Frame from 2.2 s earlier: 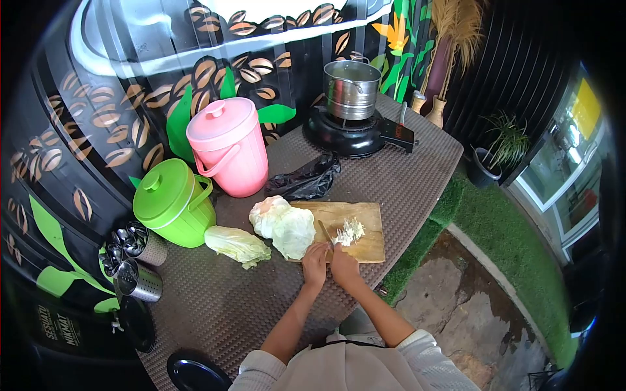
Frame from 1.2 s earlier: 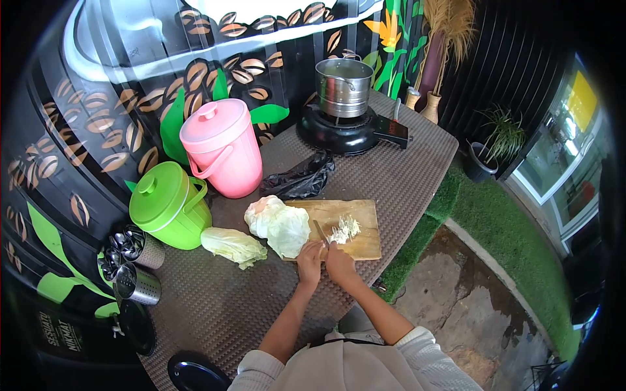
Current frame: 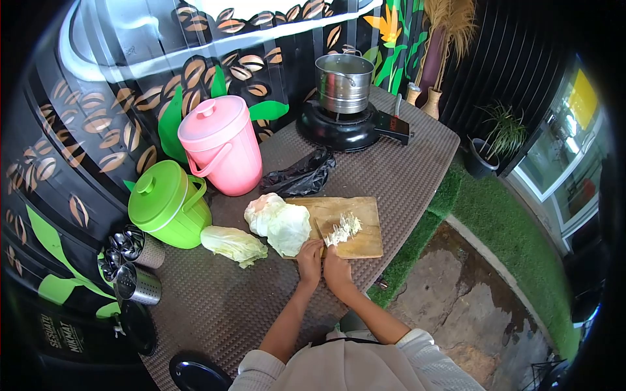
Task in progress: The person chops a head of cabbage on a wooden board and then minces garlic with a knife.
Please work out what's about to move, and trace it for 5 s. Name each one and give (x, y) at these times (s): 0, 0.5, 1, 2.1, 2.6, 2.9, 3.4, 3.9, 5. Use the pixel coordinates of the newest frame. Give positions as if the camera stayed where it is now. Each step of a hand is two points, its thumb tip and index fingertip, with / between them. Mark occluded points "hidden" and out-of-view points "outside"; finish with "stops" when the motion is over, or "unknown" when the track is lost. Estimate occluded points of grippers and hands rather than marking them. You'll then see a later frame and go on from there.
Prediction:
kitchen knife with black handle: (324, 240) (325, 241) (342, 234) (368, 230) (359, 241) (362, 243) (369, 251) (372, 241) (366, 245)
left hand: (318, 246)/(321, 243) (319, 246)/(321, 242) (331, 244)/(332, 239) (341, 236)/(335, 223) (366, 236)/(342, 207) (363, 233)/(342, 208) (349, 221)/(333, 204) (345, 229)/(344, 220) (345, 220)/(341, 218)
right hand: (326, 258)/(332, 254) (326, 255)/(334, 252) (346, 251)/(352, 251) (372, 247)/(379, 242) (365, 254)/(372, 246) (368, 255)/(374, 249) (376, 264)/(383, 258) (377, 250)/(373, 258) (374, 256)/(369, 264)

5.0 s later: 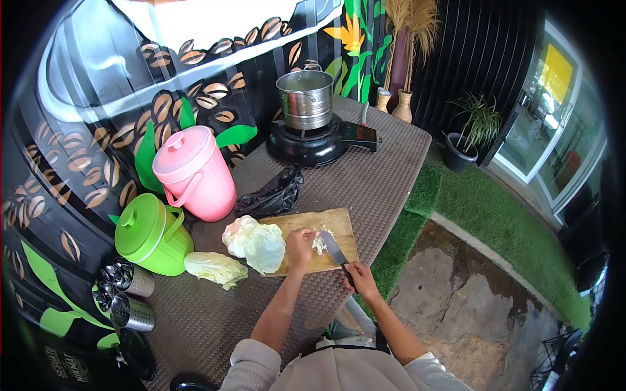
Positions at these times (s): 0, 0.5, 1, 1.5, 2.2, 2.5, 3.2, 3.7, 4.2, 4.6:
kitchen knife with black handle: (338, 256) (336, 253) (339, 255) (344, 254) (350, 248) (353, 249) (351, 258) (351, 257) (351, 251) (348, 250)
left hand: (316, 234)/(312, 232) (315, 241)/(316, 233) (339, 261)/(344, 247) (320, 244)/(317, 231) (312, 243)/(317, 232) (320, 237)/(332, 223) (328, 248)/(330, 232) (336, 240)/(333, 233) stops
right hand: (347, 265)/(344, 274) (344, 266)/(352, 261) (347, 267)/(353, 261) (351, 268)/(358, 262) (355, 261)/(363, 258) (356, 261)/(366, 262) (354, 270)/(363, 271) (353, 269)/(362, 271) (354, 263)/(360, 265) (351, 262)/(357, 264)

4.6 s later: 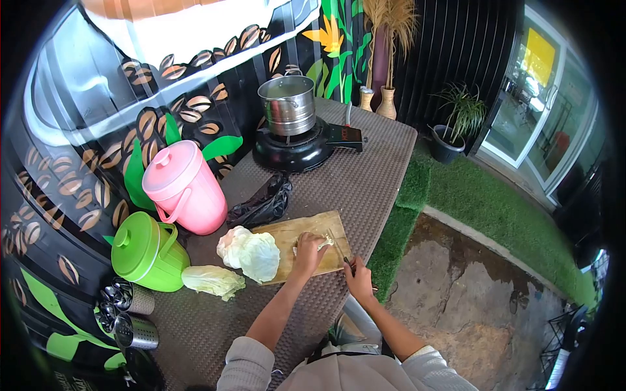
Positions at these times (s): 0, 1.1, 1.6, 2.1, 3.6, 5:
kitchen knife with black handle: (341, 252) (340, 244) (337, 253) (333, 242) (334, 247) (331, 253)
pile of chopped garlic: (323, 242) (328, 243) (303, 246) (302, 247) (323, 246) (325, 241)
right hand: (346, 264)/(352, 265) (346, 256)/(352, 252) (340, 266)/(346, 266) (338, 262)/(343, 257) (339, 264)/(342, 256) (333, 272)/(336, 265)

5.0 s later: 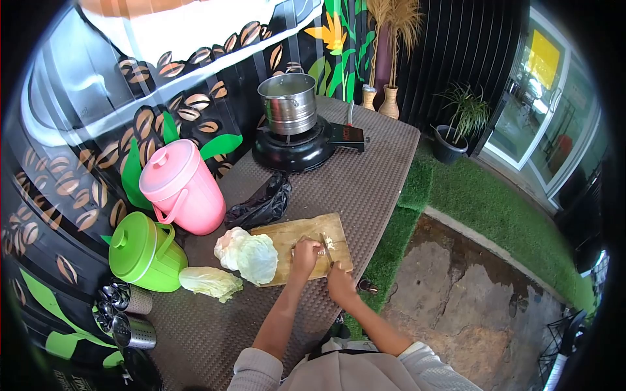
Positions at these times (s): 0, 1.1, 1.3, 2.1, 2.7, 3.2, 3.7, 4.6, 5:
kitchen knife with black handle: (330, 256) (326, 250) (328, 255) (325, 246) (324, 251) (322, 255) (321, 254) stops

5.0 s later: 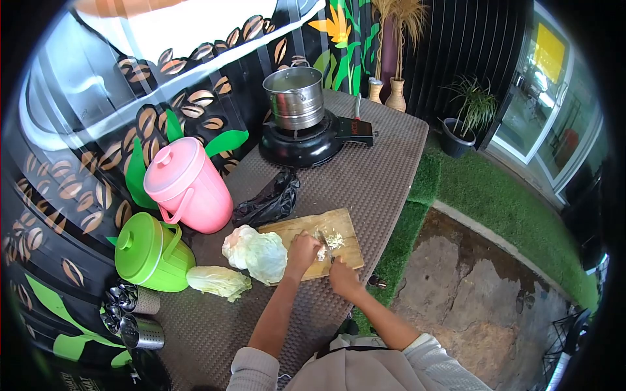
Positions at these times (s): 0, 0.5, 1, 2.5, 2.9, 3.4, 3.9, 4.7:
right hand: (334, 274)/(338, 262) (332, 275)/(336, 263) (331, 274)/(336, 267) (337, 269)/(340, 259) (335, 267)/(339, 258) (333, 274)/(338, 264) (331, 276)/(336, 266) (338, 259)/(344, 260)

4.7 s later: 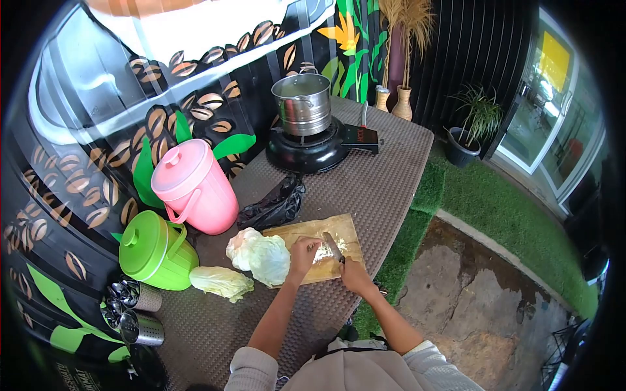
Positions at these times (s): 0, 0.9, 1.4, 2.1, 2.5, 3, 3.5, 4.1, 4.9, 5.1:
right hand: (340, 264)/(346, 266) (338, 268)/(344, 266) (336, 272)/(340, 265) (337, 275)/(340, 264) (332, 269)/(337, 263) (334, 269)/(338, 263) (336, 272)/(340, 266) (334, 270)/(337, 263) (335, 269)/(337, 260) (333, 275)/(339, 269)

